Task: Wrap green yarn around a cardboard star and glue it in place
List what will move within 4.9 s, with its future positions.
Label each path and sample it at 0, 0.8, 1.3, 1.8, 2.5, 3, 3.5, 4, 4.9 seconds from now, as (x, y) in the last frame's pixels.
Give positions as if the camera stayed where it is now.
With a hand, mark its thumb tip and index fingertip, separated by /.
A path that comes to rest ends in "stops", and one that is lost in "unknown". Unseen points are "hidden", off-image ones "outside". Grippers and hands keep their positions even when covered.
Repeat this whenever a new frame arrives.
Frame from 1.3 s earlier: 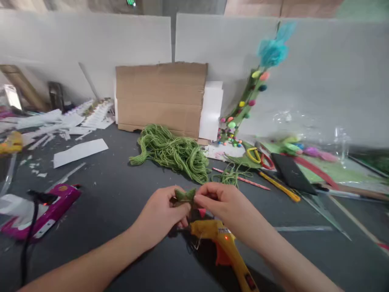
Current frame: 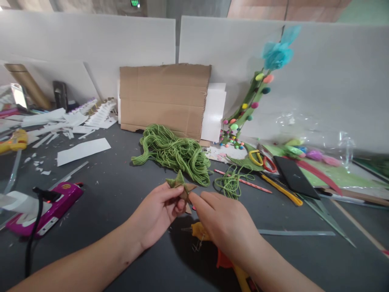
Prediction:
yarn-wrapped cardboard star: (181, 187) (188, 207) (181, 196) (177, 186) (187, 204) (180, 195) (179, 191) (177, 185) (182, 198)
loose green yarn strand: (230, 182) (233, 178) (231, 181) (230, 182) (235, 175) (230, 183) (228, 186) (228, 184) (230, 181)
left hand: (186, 187)/(186, 190) (197, 223)/(196, 217) (193, 206)/(187, 203) (188, 192)/(178, 197) (198, 220)/(198, 213) (193, 210)/(187, 205) (190, 202)/(186, 202) (191, 195)/(181, 200) (193, 213)/(189, 208)
right hand: (200, 205)/(192, 206) (204, 206)/(210, 216) (198, 202)/(194, 212) (199, 208)/(191, 208) (202, 198)/(202, 208) (197, 206)/(196, 218) (195, 213)/(191, 216) (196, 205)/(189, 208) (198, 203)/(196, 213)

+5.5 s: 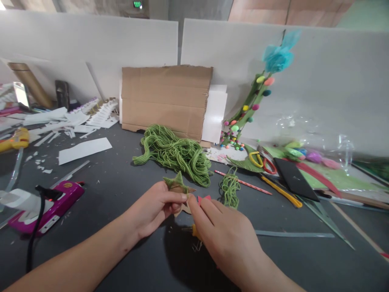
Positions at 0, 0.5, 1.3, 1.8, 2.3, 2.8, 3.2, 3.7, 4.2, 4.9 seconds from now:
yarn-wrapped cardboard star: (179, 187) (178, 186) (178, 192) (178, 186) (180, 188) (183, 197) (177, 186) (180, 189) (183, 197) (178, 188)
loose green yarn strand: (229, 188) (229, 187) (229, 184) (229, 187) (232, 182) (232, 181) (229, 186) (230, 184) (230, 180) (229, 185)
left hand: (190, 198)/(185, 198) (192, 196)/(187, 199) (190, 204)/(186, 200) (189, 197)/(178, 203) (195, 202)/(190, 200) (193, 209)/(187, 205) (192, 195)/(186, 193) (196, 200)/(190, 200) (193, 211)/(187, 207) (192, 199)/(183, 202)
right hand: (201, 212)/(189, 205) (198, 204)/(192, 210) (198, 205)/(191, 212) (197, 208)/(193, 215) (200, 199)/(197, 208) (202, 203)/(202, 211) (194, 205)/(191, 212) (196, 199)/(195, 210) (203, 201)/(203, 211) (193, 204)/(193, 218)

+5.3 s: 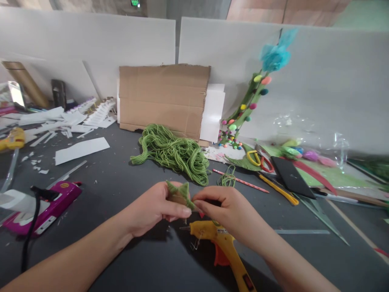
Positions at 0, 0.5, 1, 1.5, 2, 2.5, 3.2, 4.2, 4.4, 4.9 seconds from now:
yarn-wrapped cardboard star: (181, 197) (179, 194) (178, 189) (181, 198) (177, 189) (182, 201) (176, 188) (177, 189) (177, 188) (184, 203)
left hand: (194, 215)/(185, 207) (189, 208)/(184, 203) (192, 200)/(184, 202) (191, 213)/(186, 207) (191, 198)/(182, 201) (197, 219)/(189, 212) (191, 196)/(185, 198) (189, 198)/(184, 198) (192, 197)/(185, 199) (193, 218)/(192, 212)
right hand: (197, 202)/(192, 211) (198, 203)/(198, 215) (191, 201)/(192, 216) (200, 201)/(200, 212) (193, 201)/(191, 214) (202, 204)/(197, 214) (193, 202)/(190, 214) (195, 201)/(192, 211) (194, 197)/(192, 212) (203, 205)/(206, 218)

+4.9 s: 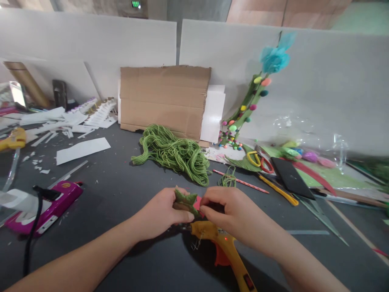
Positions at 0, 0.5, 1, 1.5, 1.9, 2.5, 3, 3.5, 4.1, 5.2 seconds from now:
yarn-wrapped cardboard star: (185, 203) (177, 188) (185, 202) (178, 190) (181, 190) (183, 190) (177, 177) (182, 186) (173, 183) (187, 195)
loose green yarn strand: (228, 178) (228, 181) (227, 177) (227, 180) (228, 179) (230, 183) (228, 195) (237, 188) stops
left hand: (194, 218)/(193, 212) (191, 196)/(184, 195) (199, 217)/(194, 212) (192, 198)/(186, 197) (195, 200)/(191, 194) (198, 198)/(196, 196) (188, 180)/(183, 184) (200, 192)/(199, 196) (189, 187)/(193, 188) (196, 201)/(193, 192)
right hand: (204, 205)/(207, 218) (195, 199)/(193, 211) (205, 206)/(206, 217) (201, 202)/(203, 216) (198, 202)/(200, 217) (195, 202)/(197, 217) (261, 190)/(253, 182) (207, 212)/(192, 180) (200, 204)/(192, 205) (206, 212)/(197, 210)

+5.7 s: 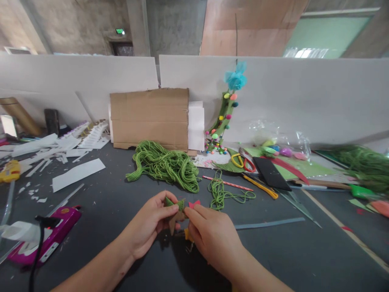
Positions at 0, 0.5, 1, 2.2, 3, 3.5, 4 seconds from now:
yarn-wrapped cardboard star: (176, 211) (172, 210) (174, 218) (163, 198) (166, 209) stops
yellow hot glue gun: (188, 234) (188, 234) (188, 234) (213, 236) (222, 213) (225, 221) (228, 228)
left hand: (182, 205)/(178, 206) (182, 206)/(177, 204) (185, 220)/(188, 217) (175, 192)/(172, 189) (175, 204)/(171, 206) (176, 207)/(173, 209) (176, 208)/(173, 210)
right hand: (191, 219)/(186, 223) (195, 218)/(187, 227) (186, 218)/(189, 225) (221, 253)/(224, 254) (210, 217)/(206, 222) unknown

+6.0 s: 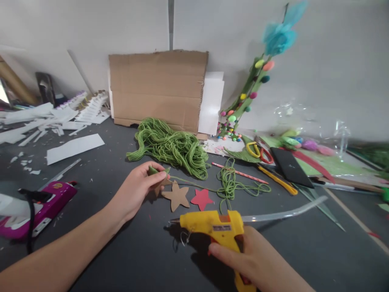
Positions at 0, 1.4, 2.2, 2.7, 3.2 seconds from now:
yarn-wrapped cardboard star: (157, 179) (168, 196) (168, 200) (169, 202) (170, 206)
yellow hot glue gun: (219, 229) (192, 225) stops
left hand: (168, 170)/(164, 172) (175, 188)/(171, 186) (178, 190)/(172, 188) (179, 193)/(173, 190) (182, 201)/(176, 197)
right hand: (213, 242)/(210, 241) (192, 202)/(180, 198) (196, 204)/(188, 214) (191, 199)/(188, 207) (184, 197)/(187, 206)

